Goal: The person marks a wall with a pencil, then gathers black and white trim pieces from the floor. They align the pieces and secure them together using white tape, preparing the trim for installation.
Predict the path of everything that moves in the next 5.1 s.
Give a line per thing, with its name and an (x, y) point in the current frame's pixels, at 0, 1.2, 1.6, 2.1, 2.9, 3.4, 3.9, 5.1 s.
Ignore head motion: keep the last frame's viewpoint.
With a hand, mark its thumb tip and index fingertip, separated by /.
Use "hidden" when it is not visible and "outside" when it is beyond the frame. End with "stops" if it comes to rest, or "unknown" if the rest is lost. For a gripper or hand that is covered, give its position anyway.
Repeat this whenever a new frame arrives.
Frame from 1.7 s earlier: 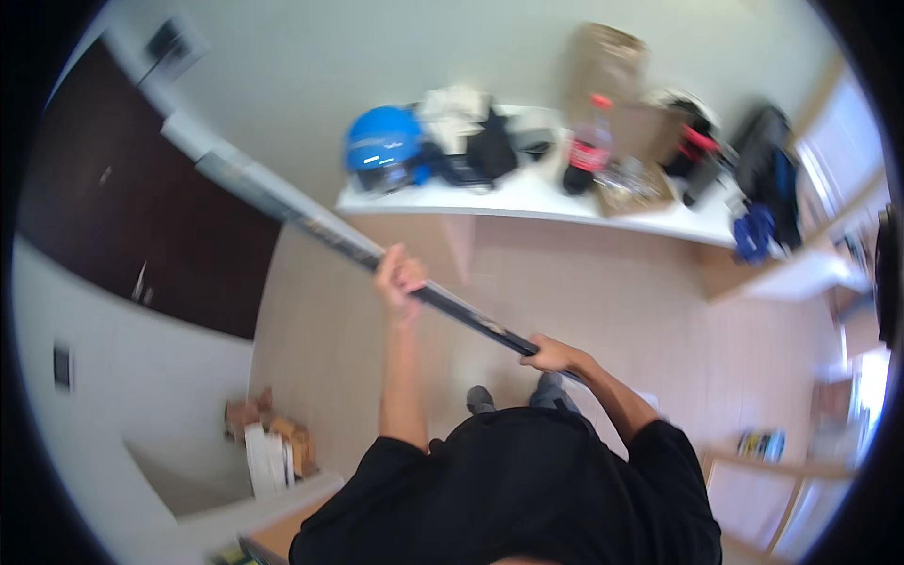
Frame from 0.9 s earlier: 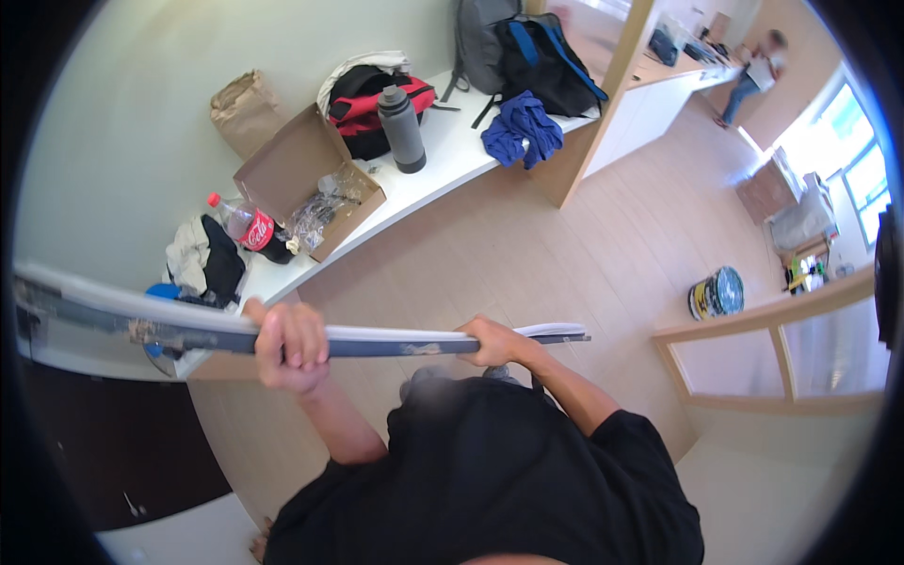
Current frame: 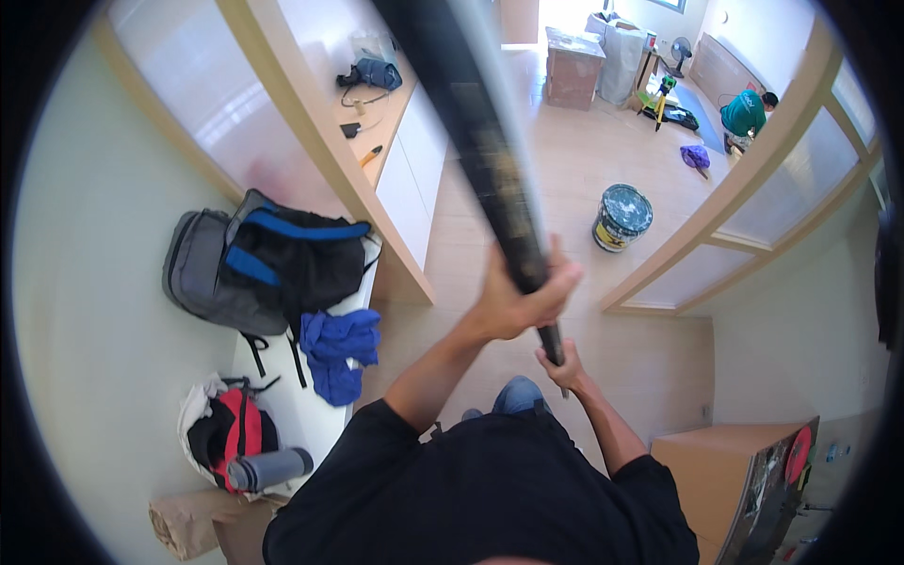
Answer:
bundle of black and white trim strips: (520, 247) (562, 113) (604, 92) (622, 97) (588, 57) (562, 43) (557, 65) (555, 66)
roll of white masking tape: hidden hidden hidden hidden (561, 41) (557, 16) (553, 31) hidden
left hand: (572, 269)/(551, 282) (569, 72)/(564, 74) (592, 48)/(604, 59) (565, 56)/(562, 54) (564, 41)/(563, 43) (565, 17)/(563, 18) (563, 33)/(554, 35) (561, 33)/(557, 36)
right hand: (536, 354)/(547, 360) (562, 172)/(565, 179) (589, 126)/(591, 128) (611, 85)/(613, 85) (589, 40)/(591, 41) (565, 30)/(566, 34) (563, 37)/(562, 39) (564, 45)/(574, 47)

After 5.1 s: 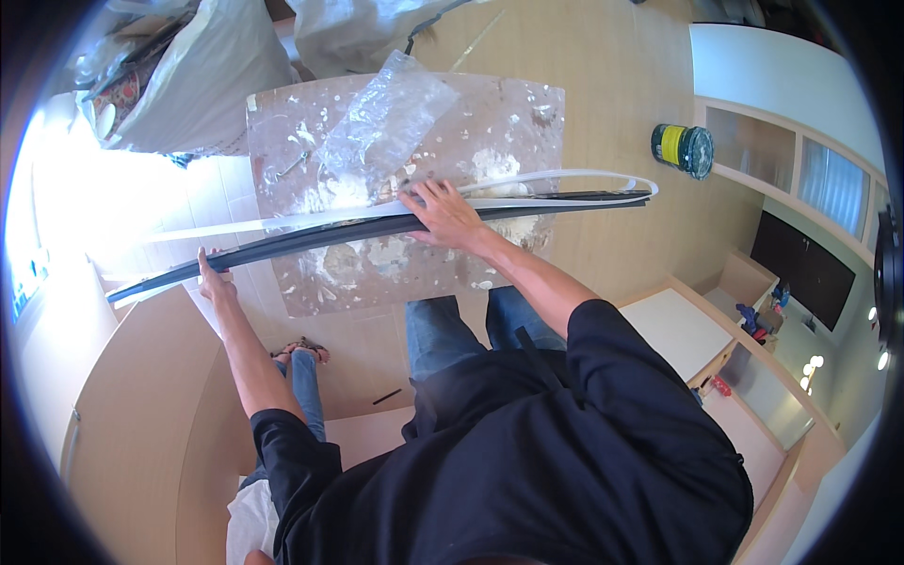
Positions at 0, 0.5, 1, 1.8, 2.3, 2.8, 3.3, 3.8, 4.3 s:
bundle of black and white trim strips: (388, 222) (394, 218) (394, 219) (378, 215) (441, 195) (441, 195) (441, 195) (441, 195) (474, 219)
roll of white masking tape: hidden hidden hidden (282, 305) (614, 352) (644, 334) (607, 252) (616, 243) (589, 242)
left hand: (199, 247)/(206, 252) (195, 247)/(204, 250) (194, 253)/(204, 258) (286, 325)/(308, 323) (619, 363)/(608, 362) (653, 329)/(641, 327) (619, 242)/(611, 239) (622, 228)/(615, 239) (592, 230)/(591, 240)
right hand: (411, 234)/(402, 194) (429, 230)/(419, 180) (425, 233)/(416, 181) (452, 243)/(445, 223) (635, 329)/(629, 321) (744, 272)/(746, 268) (600, 127)/(599, 130) (570, 165)/(570, 169) (578, 198)/(575, 200)

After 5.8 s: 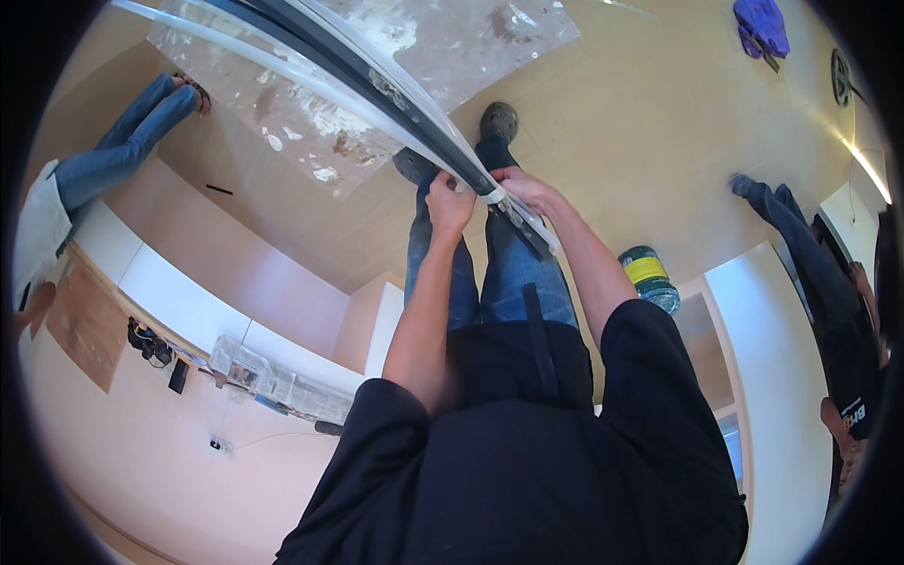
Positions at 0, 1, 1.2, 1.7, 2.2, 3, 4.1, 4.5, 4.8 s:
bundle of black and white trim strips: (346, 68) (381, 92) (383, 89) (375, 83) (386, 85) (379, 88) (372, 91) (378, 96) (384, 96)
roll of white masking tape: hidden hidden hidden hidden hidden (503, 151) (539, 136) (547, 141) (554, 141)
left hand: (473, 181)/(459, 177) (466, 200)/(465, 196) (466, 200)/(464, 195) (470, 196)/(467, 194) (469, 198)/(474, 184) (511, 177)/(496, 174) (505, 184)/(509, 185) (509, 181)/(512, 186) (513, 183)/(512, 187)
right hand: (487, 193)/(477, 187) (481, 192)/(476, 191) (489, 182)/(486, 180) (484, 216)/(495, 164) (488, 162)/(478, 172) (494, 151)/(490, 148) (534, 147)/(543, 133) (544, 165)/(542, 150) (545, 174)/(540, 169)

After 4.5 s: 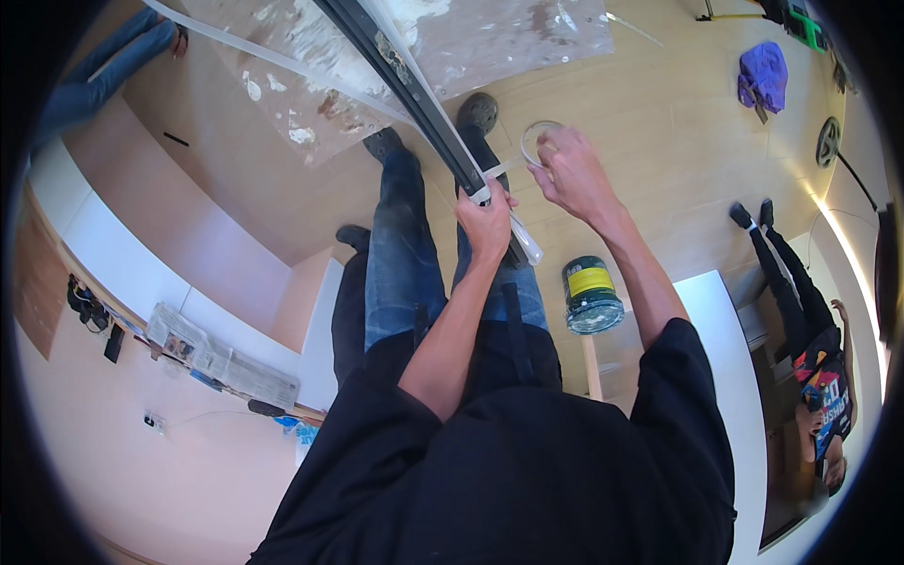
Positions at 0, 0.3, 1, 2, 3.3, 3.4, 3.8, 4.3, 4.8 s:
bundle of black and white trim strips: (384, 59) (393, 59) (421, 56) (470, 51) (441, 5) (442, 17) (399, 31) (375, 39) (395, 29)
roll of white masking tape: (542, 144) (550, 145) (551, 181) (572, 198) (482, 219) (486, 216) (481, 225) (461, 242) (417, 188)
left hand: (494, 176)/(495, 182) (496, 178)/(492, 182) (501, 171)/(500, 177) (538, 205)/(519, 174) (538, 187)/(497, 168) (531, 187)/(499, 172) (518, 184)/(480, 166) (499, 177)/(491, 170) (511, 156)/(496, 166)
right hand: (534, 167)/(535, 152) (535, 176)/(529, 170) (522, 201)/(531, 206) (520, 206)/(533, 211) (467, 188)/(482, 202) (475, 190)/(486, 202) (449, 221)/(487, 198) (468, 247)/(430, 216) (409, 197)/(409, 192)

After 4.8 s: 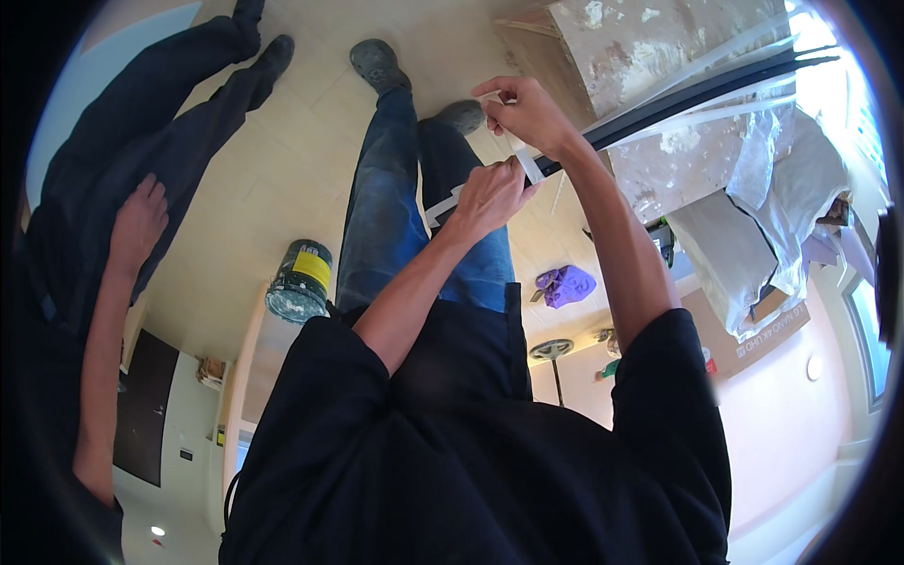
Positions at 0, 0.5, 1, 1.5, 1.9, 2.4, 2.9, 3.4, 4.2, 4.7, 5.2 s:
bundle of black and white trim strips: (653, 113) (649, 113) (661, 103) (594, 113) (580, 99) (584, 100) (586, 108) (594, 115) (596, 127) (623, 133) (639, 136)
roll of white masking tape: (494, 110) (496, 111) (517, 115) (509, 185) (511, 182) hidden hidden hidden hidden (535, 248) (535, 231)
left hand: (538, 185)/(514, 170) (539, 186)/(514, 162) (532, 185)/(519, 165) (523, 176)/(506, 177) (504, 171)/(494, 167) (508, 177)/(496, 167) (514, 183)/(503, 173) (520, 190)/(509, 178) (508, 206)/(497, 185) (510, 215)/(505, 193) (514, 220)/(509, 200)
right hand: (486, 105)/(473, 96) (483, 112)/(484, 104) (529, 112)/(536, 103) (513, 183)/(505, 170) (516, 192)/(508, 171) (517, 185)/(510, 179) (521, 191)/(515, 193) (522, 196)/(520, 198) (519, 206)/(522, 212) (526, 210)/(522, 220) (527, 227)/(539, 224)

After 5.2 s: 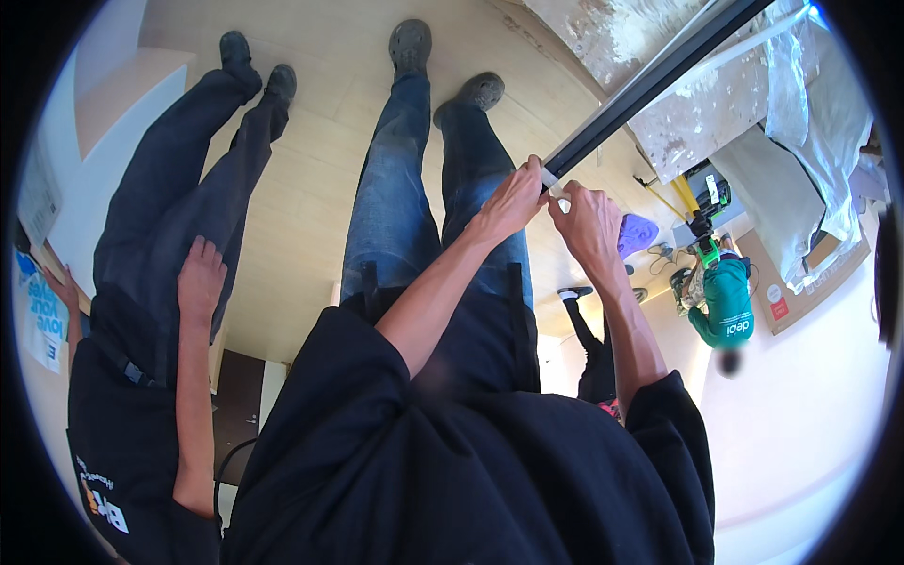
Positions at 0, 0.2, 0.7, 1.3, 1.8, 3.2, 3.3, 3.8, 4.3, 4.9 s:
bundle of black and white trim strips: (653, 82) (656, 80) (656, 80) (662, 79) (668, 74) (638, 83) (632, 84) (606, 87) (595, 79) (605, 59)
roll of white masking tape: (565, 203) (568, 205) (568, 212) (572, 216) (535, 166) (519, 139) (516, 142) (542, 184) (531, 191) (520, 199)
left hand: (544, 194)/(534, 176) (544, 194)/(535, 177) (547, 193)/(536, 176) (548, 191)/(539, 177) (559, 188)/(548, 176) (530, 166)/(522, 181) (528, 164)/(517, 172) (531, 175)/(515, 163) (529, 175)/(517, 162) (522, 176)/(506, 169)
right hand: (556, 202)/(568, 196) (556, 203)/(570, 193) (561, 194)/(561, 202) (550, 186)/(557, 203) (513, 137)/(513, 130) (540, 152)/(527, 142) (541, 157)/(535, 145) (537, 187)/(536, 181) (536, 174)/(533, 170) (516, 174)/(506, 179)

